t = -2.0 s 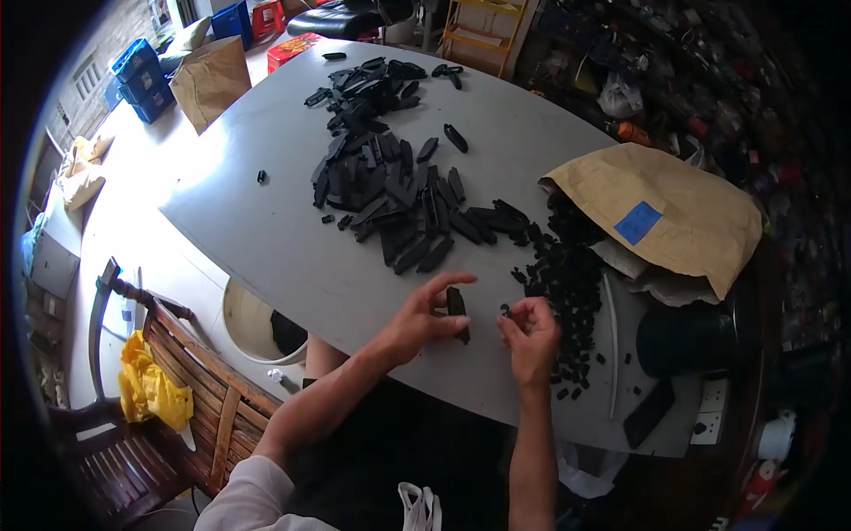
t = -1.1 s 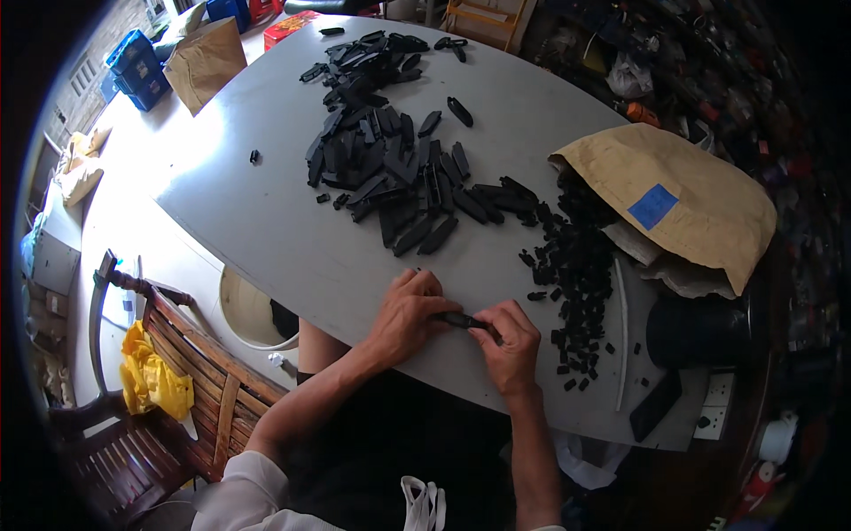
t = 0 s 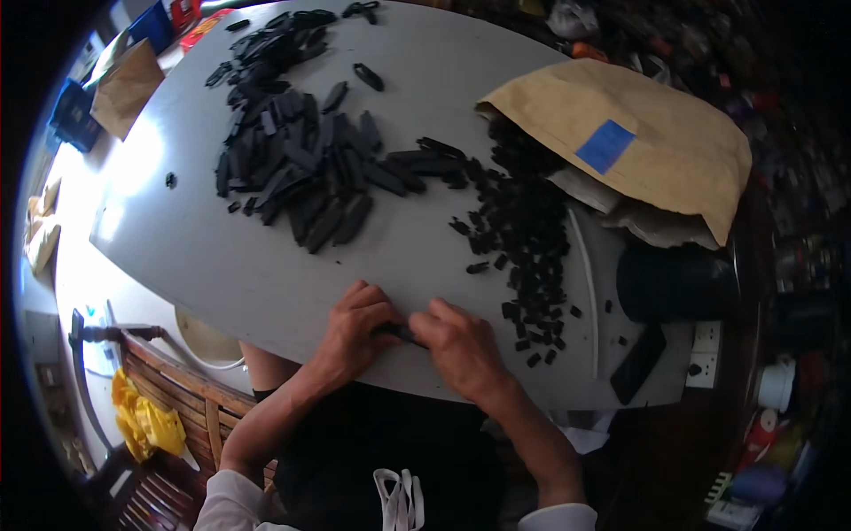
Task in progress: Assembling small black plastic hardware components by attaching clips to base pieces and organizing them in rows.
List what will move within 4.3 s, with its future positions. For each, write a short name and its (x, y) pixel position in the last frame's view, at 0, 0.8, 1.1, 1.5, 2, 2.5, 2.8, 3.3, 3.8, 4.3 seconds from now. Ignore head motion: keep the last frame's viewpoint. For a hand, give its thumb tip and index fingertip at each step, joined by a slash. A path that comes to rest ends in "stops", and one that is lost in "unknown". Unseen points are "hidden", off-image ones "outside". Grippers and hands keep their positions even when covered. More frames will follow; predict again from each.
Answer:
long black plastic base piece: (352, 220) (352, 220) (352, 220) (352, 220) (352, 220) (352, 220) (352, 220) (352, 220) (363, 213) (424, 264)
small black plastic clip: hidden (513, 324) (498, 354) (472, 392) (429, 332) hidden hidden hidden hidden hidden
small black plastic clip: hidden hidden hidden hidden (477, 269) (477, 269) (477, 269) (477, 269) (478, 270) (469, 285)
left hand: (398, 342)/(396, 323) (400, 339)/(400, 319) (399, 340)/(398, 318) (401, 341)/(404, 317) (404, 342)/(406, 322) (410, 343)/(409, 324) (410, 342)/(408, 326) (394, 345)/(394, 331) (362, 233)/(357, 218) (426, 286)/(438, 241)
right hand: (424, 333)/(430, 330) (510, 347)/(515, 341) (484, 378)/(490, 361) (468, 400)/(466, 391) (432, 332)/(435, 329) (423, 324)/(431, 324) (423, 326)/(436, 322) (409, 331)/(430, 330) (488, 274)/(492, 262) (470, 294)/(469, 273)

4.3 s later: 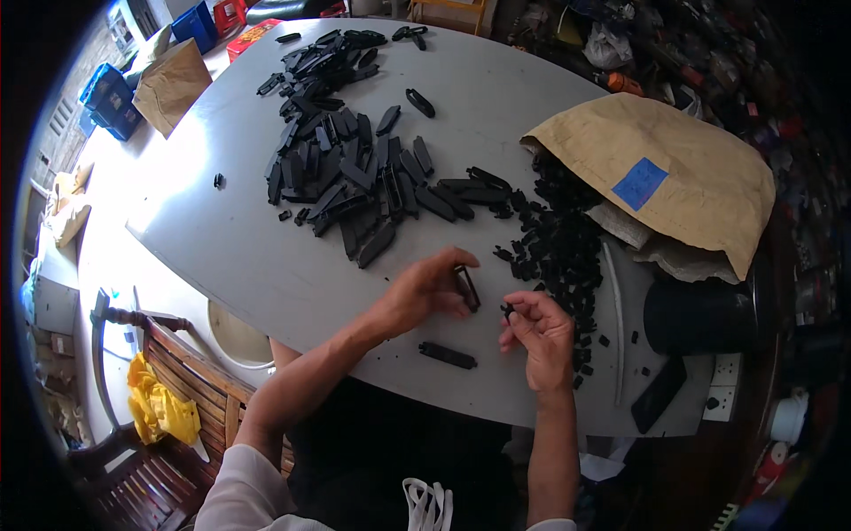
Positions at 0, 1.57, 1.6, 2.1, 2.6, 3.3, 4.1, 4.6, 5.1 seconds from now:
long black plastic base piece: (467, 287) (458, 321) (459, 321) (464, 318) (447, 312) (446, 315) (446, 335) stops
long black plastic base piece: (435, 203) (435, 203) (435, 203) (435, 203) (435, 203) (435, 203) (437, 203) (433, 206) (459, 282)
small black plastic clip: hidden hidden hidden (536, 343) (462, 313) hidden hidden hidden hidden
small black plastic clip: hidden hidden hidden hidden hidden hidden (528, 332) (496, 328) (497, 318)
left hand: (465, 307)/(480, 266) (434, 328)/(447, 308) (433, 328)/(447, 308) (444, 327)/(456, 303) (449, 327)/(448, 310) (443, 329)/(445, 314) (433, 222)/(438, 214) (447, 224)/(447, 211) (445, 288)/(453, 274)
right hand: (506, 318)/(507, 299) (504, 338)/(514, 337) (519, 343)/(532, 344) (535, 345)/(536, 345) (465, 309)/(466, 312) (462, 318)/(480, 317) (522, 337)/(524, 330) (501, 324)/(504, 325) (502, 315)/(502, 313)

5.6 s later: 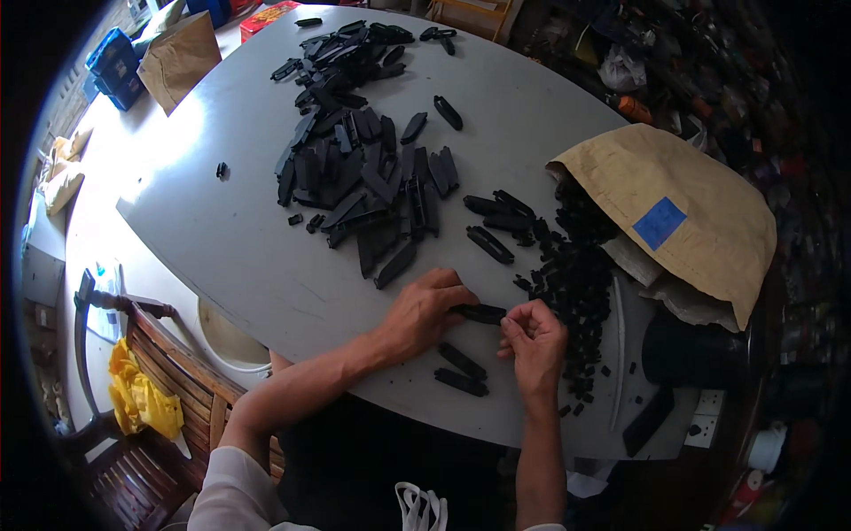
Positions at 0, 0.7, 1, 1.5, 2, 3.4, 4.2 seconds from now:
long black plastic base piece: (480, 313) (475, 318) (471, 317) (457, 312) (453, 316) (477, 327) (468, 343)
left hand: (458, 320)/(473, 301) (461, 322)/(465, 306) (459, 325)/(460, 307) (452, 325)/(454, 305) (452, 326)/(452, 311) (458, 334)/(462, 315) (449, 340)/(459, 325)
right hand: (504, 318)/(506, 320) (493, 315)/(494, 313) (488, 315)/(489, 315) (474, 311)/(473, 312) (469, 311)/(477, 312) (505, 337)/(502, 322) (485, 352)/(499, 350)

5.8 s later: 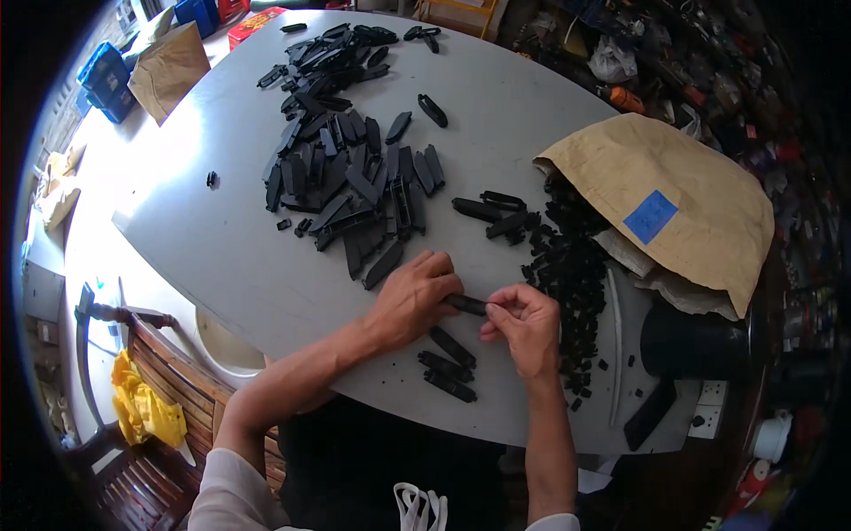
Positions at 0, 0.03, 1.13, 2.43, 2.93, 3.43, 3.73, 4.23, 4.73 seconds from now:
long black plastic base piece: (467, 305) (465, 304) (462, 319) (455, 310) (454, 313) (458, 331) (458, 341) stops
long black plastic base piece: (507, 224) (507, 224) (507, 224) (507, 224) (507, 224) (507, 224) (507, 224) (482, 227) (477, 288)
left hand: (448, 310)/(456, 293) (448, 310)/(456, 292) (448, 328)/(459, 311) (454, 323)/(458, 306) (454, 325)/(456, 309) (433, 327)/(444, 312) (426, 314)/(441, 307) (480, 242)/(486, 223) (462, 288)/(472, 275)
right hand: (492, 301)/(491, 299) (488, 302)/(487, 300) (477, 316)/(477, 314) (468, 308)/(471, 311) (475, 313)/(490, 313) (472, 329)/(482, 325) (547, 325)/(552, 311) (545, 318)/(545, 313) (552, 317)/(556, 307)

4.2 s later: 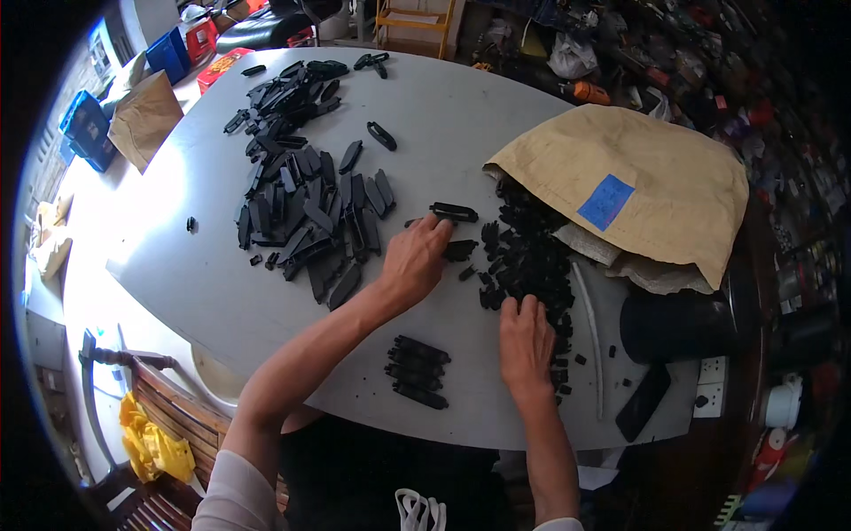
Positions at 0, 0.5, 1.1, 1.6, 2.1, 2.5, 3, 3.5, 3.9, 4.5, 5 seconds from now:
long black plastic base piece: (436, 240) (434, 299) (431, 313) (420, 312) (421, 314) (421, 335) stops
long black plastic base piece: (428, 224) (428, 224) (428, 224) (428, 224) (428, 224) (428, 224) (433, 223) (427, 294) (432, 310) (431, 312) (426, 321)
small black plastic clip: hidden hidden hidden hidden hidden hidden hidden (470, 308) (450, 308) hidden hidden
left hand: (440, 254)/(442, 236) (423, 301)/(432, 287) (425, 326)/(431, 301) (421, 323)/(420, 305) (420, 323)/(419, 311) (398, 329)/(408, 319) (415, 235)/(419, 220) (415, 297)/(412, 283) (419, 317)/(421, 301) (423, 318)/(421, 304) (416, 324)/(419, 310)
right hand: (514, 320)/(513, 315) (522, 318)/(523, 308) (456, 311)/(456, 307) (437, 306)/(440, 310) (437, 316)/(456, 313) (515, 309)/(515, 306) (485, 299)/(493, 295) (474, 313)/(472, 303) (452, 309)/(448, 306) (447, 313)/(458, 306) (450, 318)/(445, 316)

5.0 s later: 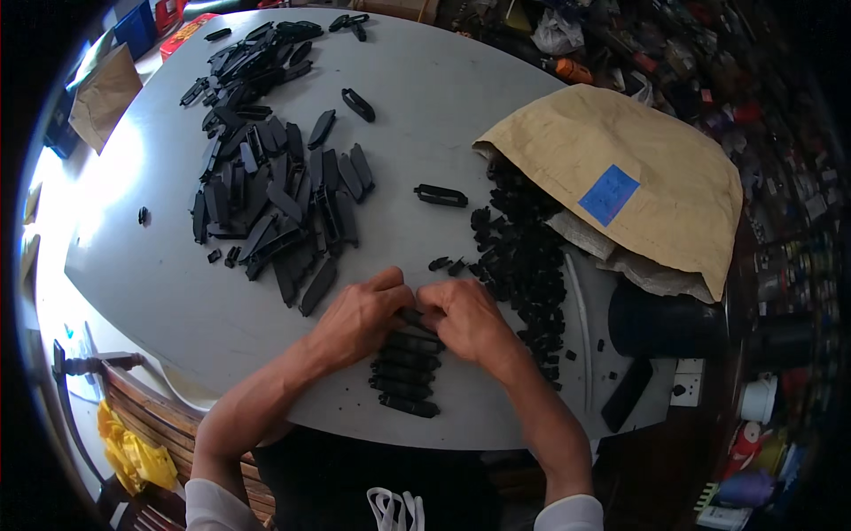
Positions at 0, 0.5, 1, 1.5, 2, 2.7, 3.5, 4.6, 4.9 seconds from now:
small black plastic clip: hidden hidden (520, 294) (516, 292) (423, 303) hidden hidden hidden hidden
right hand: (437, 313)/(431, 311) (430, 317)/(426, 316) (518, 297)/(527, 296) (514, 297)/(516, 295) (425, 301)/(429, 301) (431, 300)/(441, 306) (427, 308)/(445, 302) (424, 299)/(422, 302) (425, 298)/(432, 300)

